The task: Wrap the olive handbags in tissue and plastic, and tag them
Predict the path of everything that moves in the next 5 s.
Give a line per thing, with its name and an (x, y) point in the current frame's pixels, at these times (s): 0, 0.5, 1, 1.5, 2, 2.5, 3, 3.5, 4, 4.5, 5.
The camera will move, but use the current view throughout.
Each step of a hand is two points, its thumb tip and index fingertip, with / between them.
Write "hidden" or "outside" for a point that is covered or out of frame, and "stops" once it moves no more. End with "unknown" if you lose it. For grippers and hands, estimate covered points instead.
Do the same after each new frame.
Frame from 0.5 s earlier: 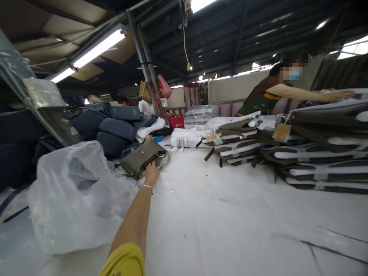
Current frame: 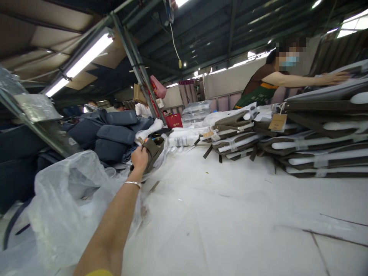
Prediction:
olive handbag with gold clasp: (151, 153) (208, 233) hidden hidden hidden hidden hidden hidden hidden hidden hidden
left hand: (146, 148)/(146, 151) (152, 141)/(152, 139) unknown

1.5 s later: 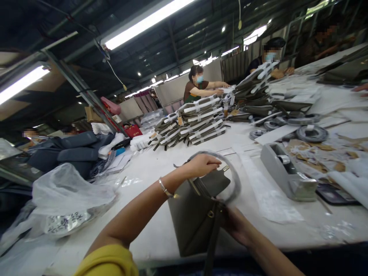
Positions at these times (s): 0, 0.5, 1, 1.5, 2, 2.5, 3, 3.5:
olive handbag with gold clasp: (197, 215) (205, 210) (205, 198) (211, 205) (208, 205) (202, 203) (210, 207) (210, 207)
white tissue sheet: (155, 174) (155, 174) (155, 174) (155, 174) (155, 174) (137, 178) (131, 171) (177, 199)
left hand: (219, 164)/(223, 162) (177, 178)/(178, 177) (199, 225)/(197, 200) (202, 227)/(210, 213) (211, 240)/(211, 214) (207, 236)/(208, 212) (210, 235)/(210, 212) (210, 237)/(209, 215)
right hand: (215, 199)/(211, 201) (232, 211)/(227, 211) (231, 224)/(216, 197) (237, 223)/(220, 208) (181, 183)/(176, 177) (174, 177)/(169, 178) (184, 172)/(175, 171) (212, 205)/(214, 208)

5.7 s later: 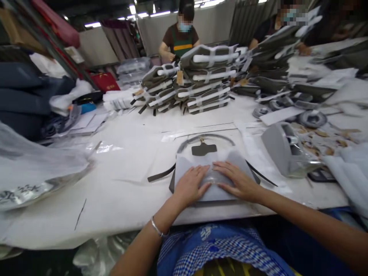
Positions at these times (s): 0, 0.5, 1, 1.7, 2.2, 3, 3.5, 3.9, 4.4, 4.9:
olive handbag with gold clasp: (210, 178) (213, 176) (212, 175) (211, 175) (211, 175) (208, 163) (208, 164) (208, 168) (210, 172) (210, 171)
white tissue sheet: (210, 178) (216, 177) (215, 176) (213, 176) (212, 172) (208, 159) (208, 161) (208, 166) (213, 168) (212, 170)
left hand: (210, 184)/(209, 167) (209, 185)/(209, 169) (209, 184)/(209, 169) (210, 188)/(211, 174) (208, 190)/(208, 170) (202, 168)/(198, 159) (203, 168)/(196, 164) (204, 167)/(194, 168) (209, 177)/(207, 167) (214, 191)/(213, 171)
right hand: (219, 184)/(212, 170) (220, 187)/(212, 180) (221, 187)/(213, 181) (220, 186)/(211, 174) (219, 184)/(210, 168) (219, 169)/(214, 157) (217, 164)/(221, 163) (214, 165)/(218, 162) (214, 168)/(218, 162) (216, 173)/(210, 159)

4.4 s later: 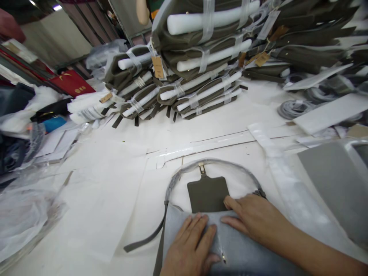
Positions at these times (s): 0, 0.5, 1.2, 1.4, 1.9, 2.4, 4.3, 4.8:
olive handbag with gold clasp: (217, 234) (218, 241) (220, 251) (221, 252) (223, 250) (224, 270) hidden hidden
white tissue sheet: (223, 244) (221, 255) (224, 259) (225, 263) (233, 263) (233, 270) hidden hidden
left hand: (216, 255)/(213, 225) outside/(222, 236) outside/(224, 243) unknown
right hand: (223, 217)/(229, 205) (229, 251)/(216, 218) outside outside (212, 195)/(206, 181) (228, 254)/(213, 239) outside unknown

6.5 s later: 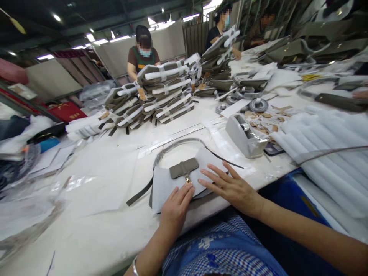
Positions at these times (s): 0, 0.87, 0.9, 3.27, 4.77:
olive handbag with gold clasp: (185, 178) (185, 178) (185, 178) (185, 176) (175, 179)
white tissue sheet: (185, 184) (182, 185) (182, 185) (190, 178) (170, 185)
flat white foam pad: hidden hidden hidden outside (179, 180)
left hand: (185, 199)/(194, 189) (196, 195)/(204, 184) (196, 195)/(203, 184) (194, 194)/(197, 182) (186, 203)/(192, 198)
right hand: (218, 188)/(202, 184) (218, 186)/(206, 183) (217, 186)/(206, 183) outside (178, 187)/(171, 185)

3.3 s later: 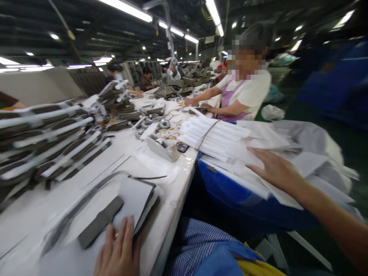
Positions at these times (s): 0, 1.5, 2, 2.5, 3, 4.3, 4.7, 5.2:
olive handbag with gold clasp: (115, 222) (100, 239) (100, 242) (113, 229) (110, 234) (81, 250) stops
white tissue sheet: (124, 219) (93, 255) (94, 256) (111, 238) (107, 244) (58, 272) stops
white foam roll: hidden hidden hidden hidden (153, 201) (114, 217) stops
flat white foam pad: (270, 175) (109, 234) (105, 235) (116, 226) (111, 232) (60, 259) stops
left hand: (137, 235)/(132, 217) (125, 256)/(128, 240) (122, 227)/(90, 221) (137, 228)/(133, 209) (134, 230)/(131, 212) (97, 250)/(77, 237) stops
right hand: (250, 164)/(249, 149) (107, 246)/(99, 253) (103, 246)/(99, 257) (159, 187)/(157, 186) (153, 201)/(153, 199) (162, 162)/(162, 164) (160, 167)/(162, 168) (168, 185)/(165, 179)

